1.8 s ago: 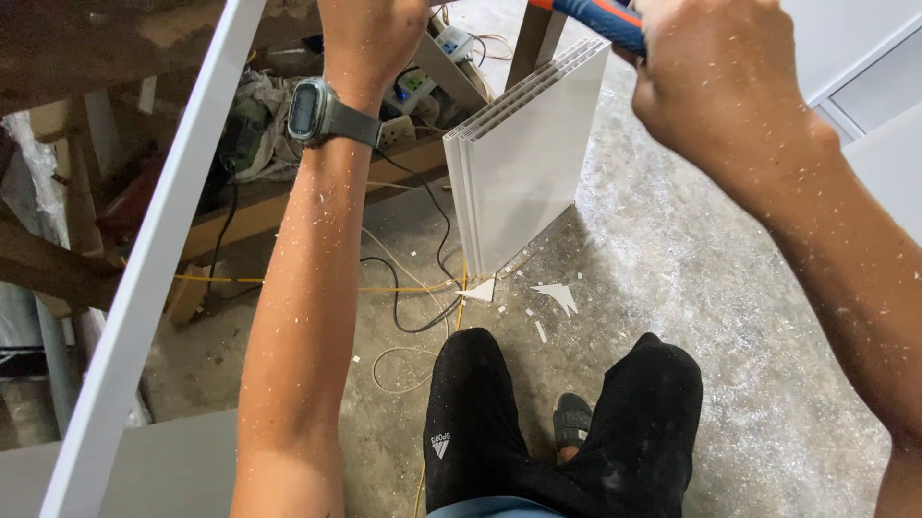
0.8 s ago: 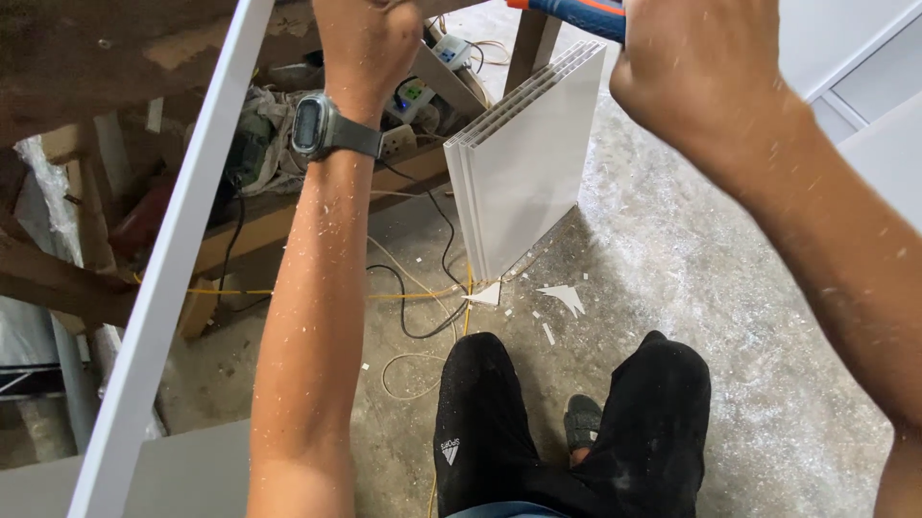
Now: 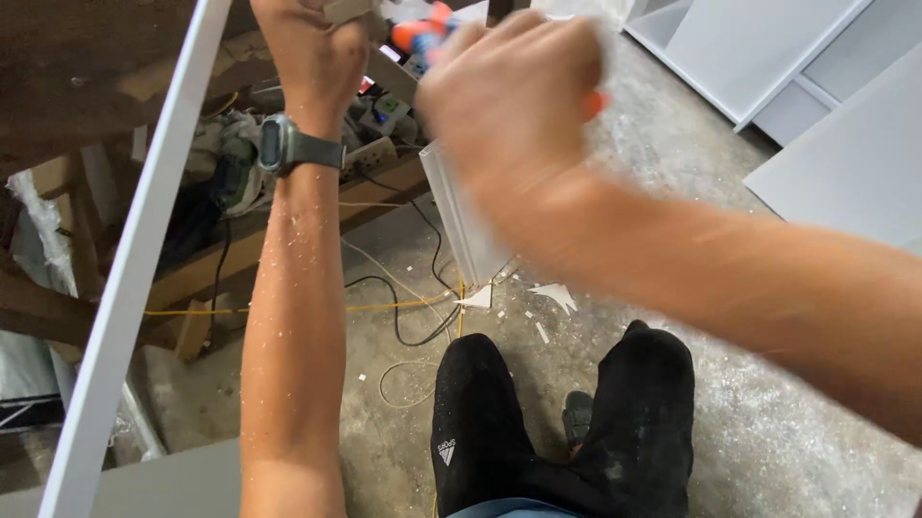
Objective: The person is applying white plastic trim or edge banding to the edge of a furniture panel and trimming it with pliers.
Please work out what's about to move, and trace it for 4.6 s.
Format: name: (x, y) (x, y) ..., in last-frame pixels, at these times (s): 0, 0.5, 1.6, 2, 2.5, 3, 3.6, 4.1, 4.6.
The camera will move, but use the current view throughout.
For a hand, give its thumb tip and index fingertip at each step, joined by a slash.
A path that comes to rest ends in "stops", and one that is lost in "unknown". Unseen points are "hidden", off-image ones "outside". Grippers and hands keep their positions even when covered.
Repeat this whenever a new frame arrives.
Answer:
blue and orange pliers: (429, 35) (681, 187) (697, 165) outside outside outside stops
long white plastic trim strip: (134, 252) (134, 252) (134, 252) (134, 252) (134, 252) outside outside outside (462, 44)
left hand: (347, 13)/(356, 12) outside outside (375, 27)/(305, 51) (379, 29)/(348, 77) (347, 48)/(353, 86) (138, 3)/(175, 17) outside/(55, 118) outside/(161, 36)
right hand: (519, 63)/(538, 51) (701, 228)/(699, 237) (724, 174)/(717, 187) outside outside outside outside outside outside

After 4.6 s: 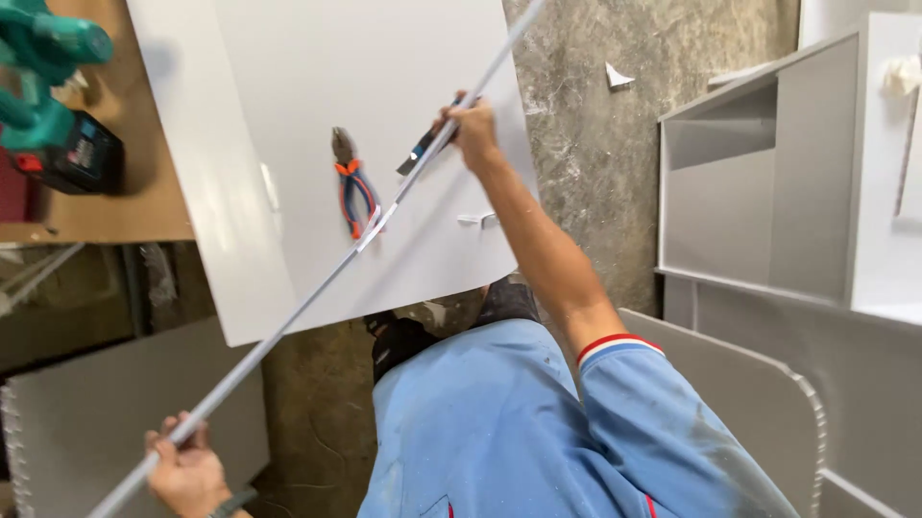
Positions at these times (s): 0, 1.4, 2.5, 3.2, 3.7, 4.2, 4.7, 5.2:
long white plastic trim strip: (369, 237) (521, 306) (548, 243) (548, 233) (547, 232) (553, 224) (570, 221) (560, 230)
left hand: (153, 443)/(154, 432) (421, 353)/(406, 351) (523, 370)/(524, 368) (531, 385)/(532, 384) (533, 382)/(526, 387) (553, 378)/(548, 380) (569, 371)/(565, 375) (547, 387)/(543, 395)
right hand: (458, 103)/(462, 90) (573, 131)/(568, 121) (501, 9)/outside outside outside outside outside outside

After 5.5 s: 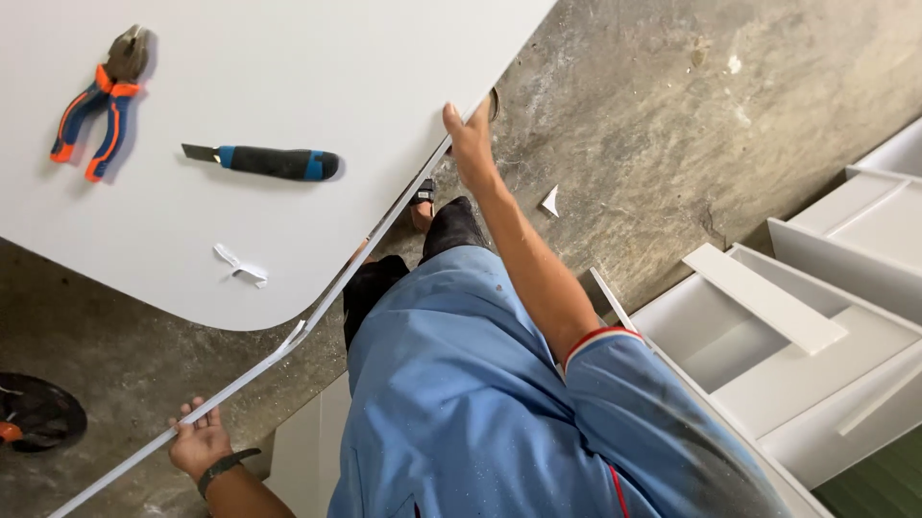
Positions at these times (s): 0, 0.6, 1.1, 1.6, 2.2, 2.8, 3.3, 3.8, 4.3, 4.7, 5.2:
long white plastic trim strip: (292, 341) (296, 338) (294, 345) (284, 343) (289, 346) (286, 339) (274, 330) (281, 326) (277, 315) (263, 326) (269, 325)
left hand: (176, 427)/(170, 423) (195, 427)/(194, 420) (156, 415)/(160, 409) (139, 331)/(153, 327) (163, 306)/(140, 316) (166, 302)/(145, 313) (161, 291)/(155, 297) (170, 289)/(158, 292) (157, 292)/(149, 295) (166, 303)/(161, 297) (190, 337)/(182, 333)
right hand: (447, 100)/(479, 71) (636, 34)/(613, 31) (602, 67)/(580, 63) (578, 101)/(567, 97) (544, 116)/(524, 115) (466, 160)/(455, 150) (446, 234)/(430, 216) (394, 259)/(375, 245) (373, 262)/(358, 260) (381, 263)/(379, 255) (383, 213)/(387, 210)

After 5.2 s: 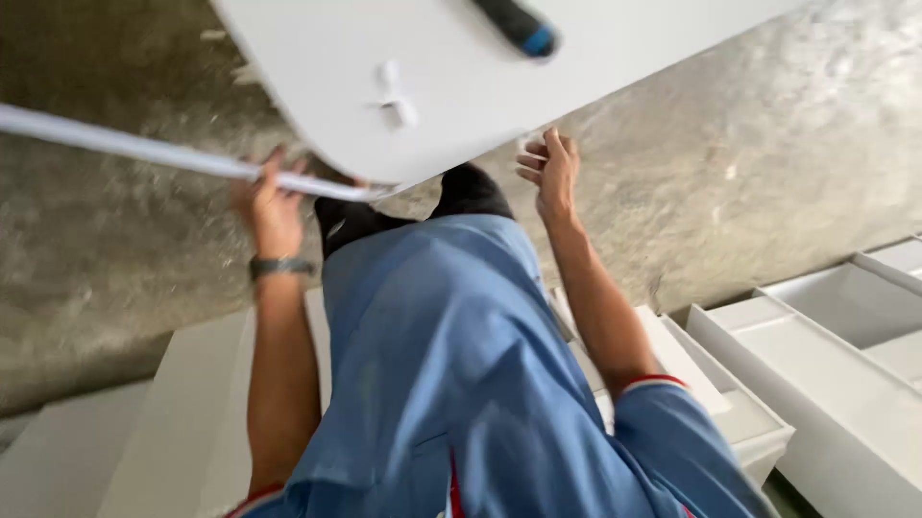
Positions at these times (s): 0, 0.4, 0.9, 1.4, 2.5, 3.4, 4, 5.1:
long white plastic trim strip: (353, 193) (393, 199) (381, 194) (383, 200) (386, 202) (367, 210) (371, 220) (438, 240)
left hand: (270, 164)/(254, 157) (345, 191)/(335, 182) (349, 187)/(339, 188) (368, 194)/(331, 199) (401, 186)/(346, 184) (394, 188)/(346, 179) (392, 198)/(353, 198) (433, 250)/(379, 250)
right hand: (542, 131)/(537, 131) (644, 70)/(630, 69) (625, 70)/(635, 54) (697, 32)/(672, 32) (665, 46)/(647, 51) (593, 75)/(576, 81) (586, 81)/(570, 94) (683, 92)/(662, 100)

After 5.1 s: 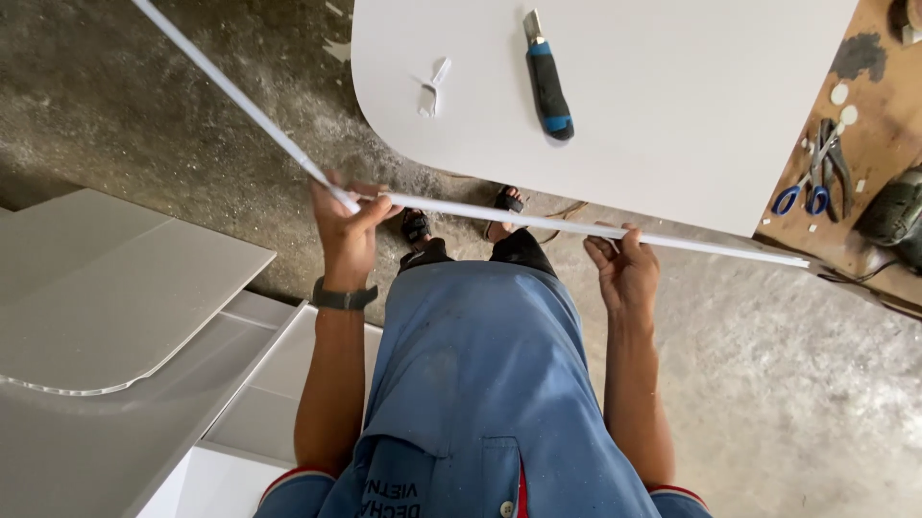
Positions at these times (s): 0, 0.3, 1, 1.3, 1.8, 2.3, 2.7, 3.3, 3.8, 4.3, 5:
blue and orange pliers: outside outside outside outside outside outside outside outside outside outside (554, 1)
long white plastic trim strip: (392, 199) (459, 97) (525, 43) outside (509, 16) outside (485, 6) (492, 5) stops
left hand: (383, 191)/(341, 163) (464, 92)/(423, 51) (529, 31)/outside (515, 36)/(474, 40) (549, 46)/(523, 28) (526, 39)/(489, 10) (516, 45)/(483, 20) (522, 45)/(484, 22) (524, 38)/(485, 19) (518, 43)/(485, 22) (519, 55)/(490, 19)
right hand: (638, 228)/(620, 226) (673, 181)/(660, 179) (683, 185)/(656, 181) (656, 191)/(631, 187) (641, 195)/(614, 200) outside outside (674, 10)/outside outside outside (596, 0)/outside

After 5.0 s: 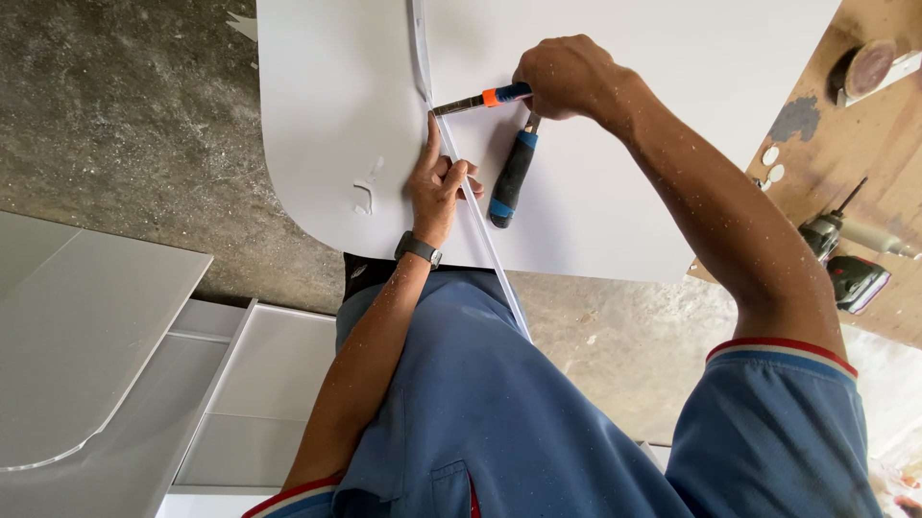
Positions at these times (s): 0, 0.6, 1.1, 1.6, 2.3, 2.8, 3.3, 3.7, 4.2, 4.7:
blue and orange pliers: (497, 96) (496, 96) (499, 101) (504, 105) (502, 111) (499, 107) (500, 116) (500, 118) (499, 116) (501, 123)
right hand: (542, 105)/(538, 100) (541, 105)/(540, 97) (544, 115)/(538, 115) (538, 127)/(541, 121) (543, 130)/(545, 124) (547, 112)/(542, 102) (547, 125)/(547, 124) (543, 132)/(539, 125) (547, 122)/(538, 110) (547, 135)/(539, 133)

